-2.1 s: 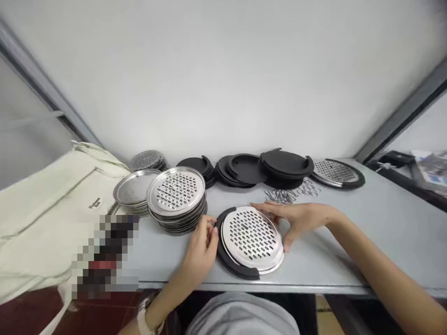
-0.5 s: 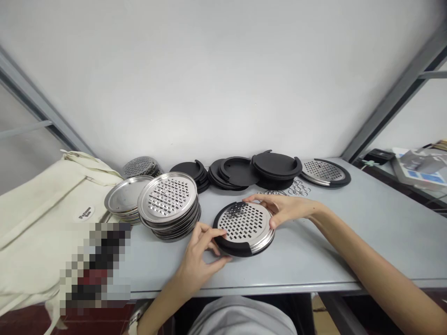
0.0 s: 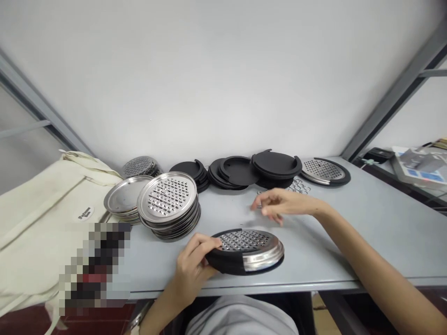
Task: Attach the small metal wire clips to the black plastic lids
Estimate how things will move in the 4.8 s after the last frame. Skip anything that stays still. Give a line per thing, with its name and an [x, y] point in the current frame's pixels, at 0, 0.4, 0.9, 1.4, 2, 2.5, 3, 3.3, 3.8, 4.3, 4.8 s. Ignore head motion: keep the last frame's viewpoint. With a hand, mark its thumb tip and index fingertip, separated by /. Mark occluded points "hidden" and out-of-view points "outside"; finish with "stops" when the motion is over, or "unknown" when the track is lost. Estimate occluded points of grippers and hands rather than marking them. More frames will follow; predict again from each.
black plastic lid with green sticker: [244, 252] [237, 241] [241, 236] [241, 236] [241, 235] [240, 236] [241, 236] [241, 236] [240, 236] [240, 236] [238, 239]
small metal wire clip: hidden [256, 201] [259, 205] [260, 204] [269, 195] hidden hidden hidden hidden hidden [243, 245]
left hand: [217, 256]/[220, 245] [215, 232]/[211, 223] [217, 237]/[213, 222] [215, 239]/[213, 224] [215, 239]/[216, 227] [215, 239]/[217, 228] [215, 239]/[216, 228] [215, 239]/[217, 228] [214, 239]/[217, 228] [215, 240]/[218, 228] [219, 248]/[224, 241]
right hand: [260, 213]/[254, 213] [259, 203]/[259, 202] [264, 209]/[263, 210] [265, 207]/[264, 207] [277, 200]/[275, 199] [303, 178]/[309, 182] unknown

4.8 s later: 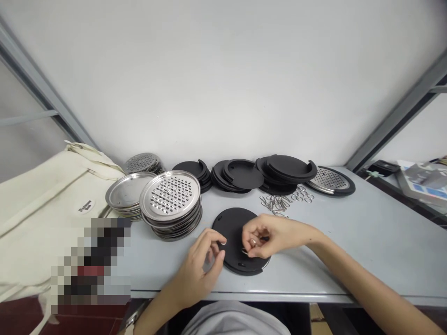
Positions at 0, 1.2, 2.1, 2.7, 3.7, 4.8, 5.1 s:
small metal wire clip: [246, 249] [216, 237] [219, 240] [218, 239] [218, 237] [221, 244] [221, 244]
left hand: [221, 251]/[226, 243] [219, 242]/[211, 232] [219, 244]/[210, 228] [217, 244]/[214, 229] [215, 243]/[212, 230] [213, 240]/[219, 238] [212, 239]/[216, 225]
right hand: [254, 258]/[251, 254] [220, 240]/[220, 240] [218, 239]/[221, 238] [217, 233]/[218, 231] [222, 221]/[217, 220] [222, 227]/[221, 224] [222, 232]/[223, 225]

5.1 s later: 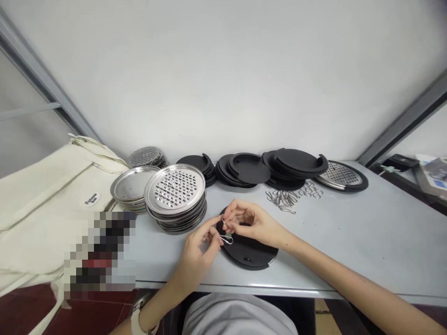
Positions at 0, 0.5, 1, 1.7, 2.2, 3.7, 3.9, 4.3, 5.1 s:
small metal wire clip: [226, 238] [226, 236] [223, 233] [224, 239] [227, 229] [226, 231] stops
left hand: [217, 233]/[221, 219] [218, 232]/[220, 234] [218, 235]/[220, 234] [218, 239]/[222, 240] [219, 232]/[222, 230] [220, 235]/[226, 238] [220, 236]/[227, 239] [220, 233]/[225, 234] [221, 234]/[225, 234]
right hand: [228, 227]/[229, 219] [226, 234]/[226, 224] [226, 236]/[228, 230] [232, 246]/[228, 242] [240, 232]/[237, 229] [238, 232]/[236, 236] [234, 230]/[236, 234] [237, 230]/[232, 232] [236, 232]/[231, 234]

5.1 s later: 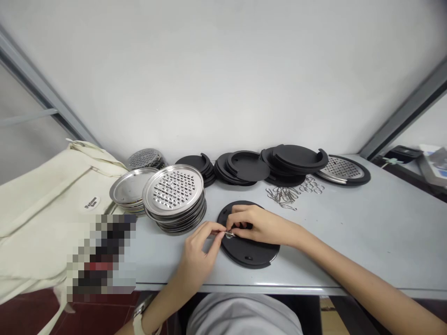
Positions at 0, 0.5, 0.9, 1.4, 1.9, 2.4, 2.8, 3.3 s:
small metal wire clip: [228, 234] [230, 227] [229, 229] [230, 229] [228, 225] [228, 229] [228, 227] [227, 221]
right hand: [236, 231]/[230, 233] [240, 221]/[243, 224] [237, 224]/[242, 227] [237, 223]/[237, 229] [231, 218]/[235, 222] [235, 223]/[238, 225] [236, 222]/[243, 227] [232, 216]/[241, 222]

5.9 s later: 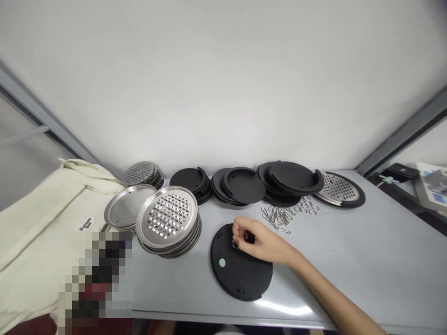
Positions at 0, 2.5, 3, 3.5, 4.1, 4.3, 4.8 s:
black plastic lid with green sticker: [242, 262] [242, 262] [242, 262] [242, 262] [238, 262] [237, 262] [231, 266]
small metal wire clip: [235, 244] [239, 229] [243, 229] [244, 224] [248, 229] [252, 225] [247, 238]
right hand: [239, 242]/[242, 243] [245, 227]/[247, 229] [243, 223]/[247, 228] [244, 221]/[246, 224] [246, 217]/[245, 215] [254, 225]/[255, 229] [251, 240]/[248, 244]

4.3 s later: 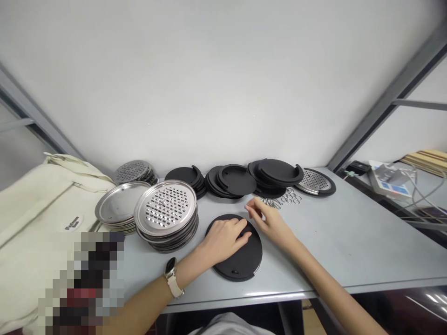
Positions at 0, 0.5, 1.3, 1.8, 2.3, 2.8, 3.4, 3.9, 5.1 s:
small metal wire clip: [247, 210] [242, 223] [246, 227] [248, 229] [246, 228] [247, 229] stops
left hand: [249, 233]/[242, 232] [244, 238]/[242, 233] [246, 239]/[247, 229] [246, 240]/[245, 234] [241, 234]/[244, 235] [243, 237]/[243, 234] [246, 240]/[253, 225] [246, 240]/[254, 224] [246, 239]/[253, 232]
right hand: [249, 209]/[249, 214] [247, 223]/[244, 229] [254, 233]/[248, 230] [255, 232]/[251, 233] [253, 230]/[247, 230] [254, 231]/[255, 235] [253, 232]/[256, 241] stops

